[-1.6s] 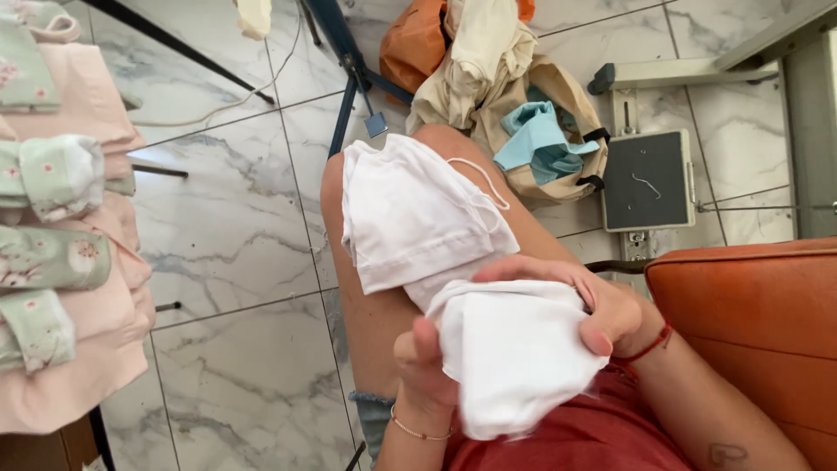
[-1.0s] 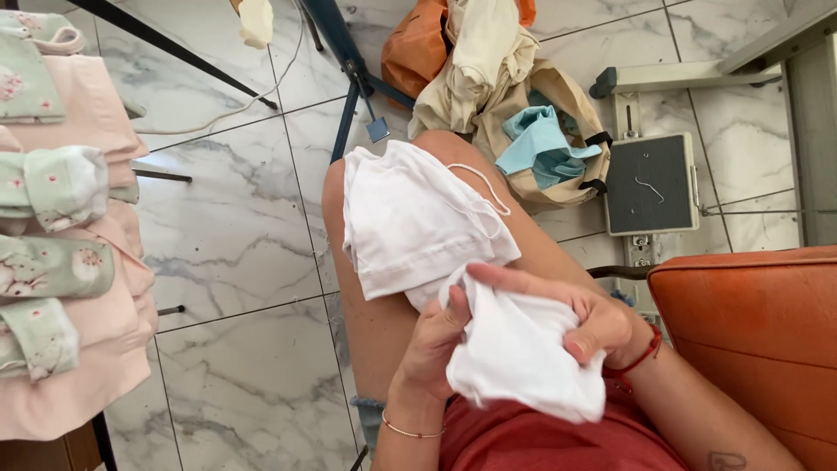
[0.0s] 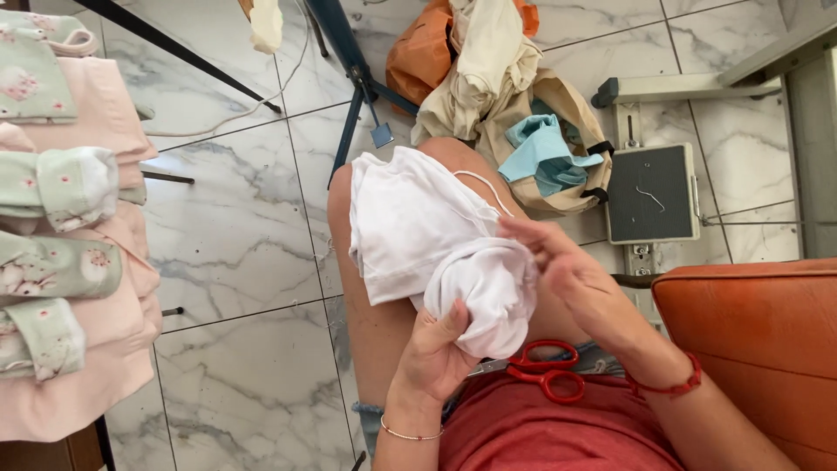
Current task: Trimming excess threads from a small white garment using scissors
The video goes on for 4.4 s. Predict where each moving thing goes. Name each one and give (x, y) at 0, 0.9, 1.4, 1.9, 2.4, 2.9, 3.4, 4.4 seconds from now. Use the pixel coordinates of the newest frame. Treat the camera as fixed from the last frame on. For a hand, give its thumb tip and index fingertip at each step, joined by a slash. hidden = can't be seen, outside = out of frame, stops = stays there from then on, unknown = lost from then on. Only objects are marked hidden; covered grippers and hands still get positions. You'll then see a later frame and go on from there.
small white baby hat: (484, 296) (460, 312) (461, 309) (453, 295) (371, 281) (328, 287) (339, 288) (357, 287)
red-handled scissors: (515, 366) (515, 366) (515, 366) (515, 366) (511, 364) (520, 299) (499, 299) (485, 294)
left hand: (460, 305)/(479, 266) (403, 326)/(415, 292) (410, 297)/(455, 269) (427, 300)/(441, 258) (438, 295)/(379, 260) (401, 275)/(364, 309) (413, 279)/(370, 304) (418, 304)/(360, 256)
right hand: (547, 267)/(497, 231) (528, 312)/(515, 325) (540, 266)/(535, 274) (588, 227)/(583, 243) (562, 382)/(517, 362) (500, 369)/(520, 296) (488, 345)/(495, 305) (475, 359)/(484, 315)

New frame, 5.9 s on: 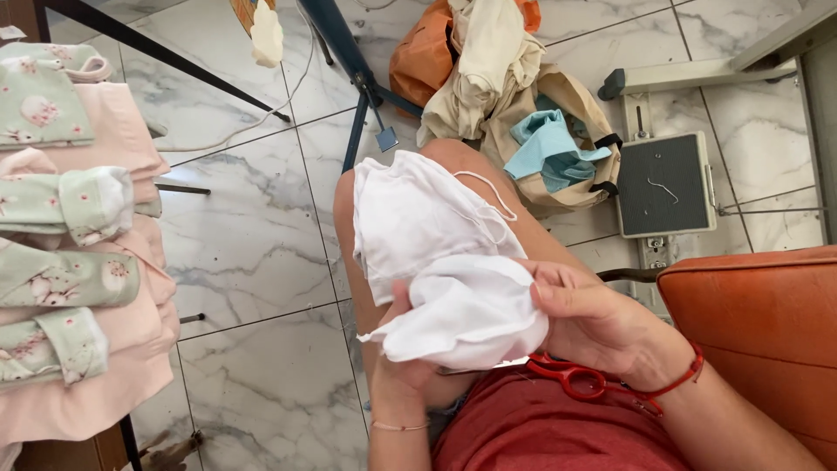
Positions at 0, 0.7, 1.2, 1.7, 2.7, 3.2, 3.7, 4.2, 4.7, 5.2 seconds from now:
small white baby hat: (464, 311) (499, 293) (479, 279) (470, 293) (483, 327) (487, 333) (478, 337) (475, 321) (488, 290) (480, 265)
left hand: (409, 268)/(440, 255) (394, 318)/(410, 331) (450, 291)/(451, 295) (422, 293)/(418, 312) (431, 355)/(457, 314) (423, 347)/(469, 301) (423, 349)/(463, 300) (430, 332)/(459, 287) (437, 300)/(430, 302) (424, 300)/(426, 292)
right hand: (526, 280)/(477, 279) (553, 246)/(490, 248) (501, 294)/(522, 269) (504, 328)/(497, 292) (549, 323)/(508, 296) (560, 340)/(494, 315) (549, 356)/(508, 337) (541, 312)/(489, 274) (540, 276)/(542, 266) (536, 280)/(535, 255)

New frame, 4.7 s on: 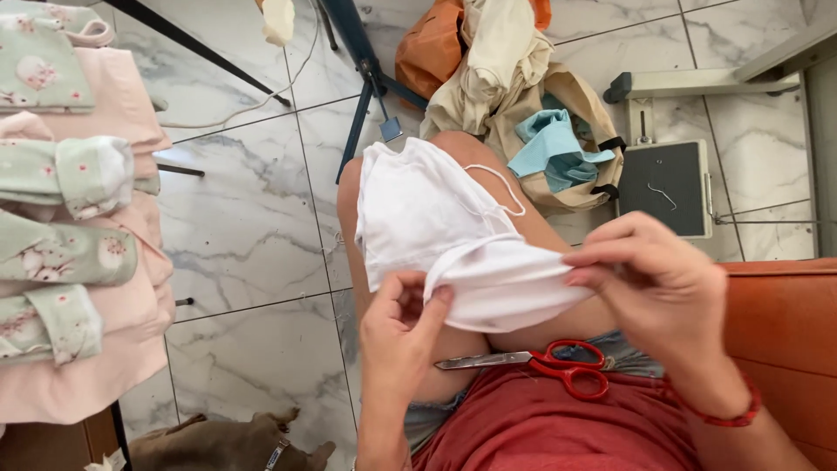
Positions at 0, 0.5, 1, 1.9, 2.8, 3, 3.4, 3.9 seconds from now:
small white baby hat: (504, 284) (500, 257) (497, 288) (485, 235) (443, 226) (443, 225) (409, 276) outside
left hand: (449, 293)/(441, 294) (441, 291)/(441, 283) (483, 309)/(510, 287) (380, 285)/(390, 293) (385, 266)/(360, 262) (388, 260)/(368, 262) (390, 278)/(388, 261) outside
right hand: (561, 271)/(565, 261) (558, 275)/(559, 250) (534, 299)/(512, 280) (664, 242)/(608, 275) (515, 264)/(516, 242) (521, 250)/(519, 230) (527, 241)/(521, 214) (536, 218)/(527, 193)

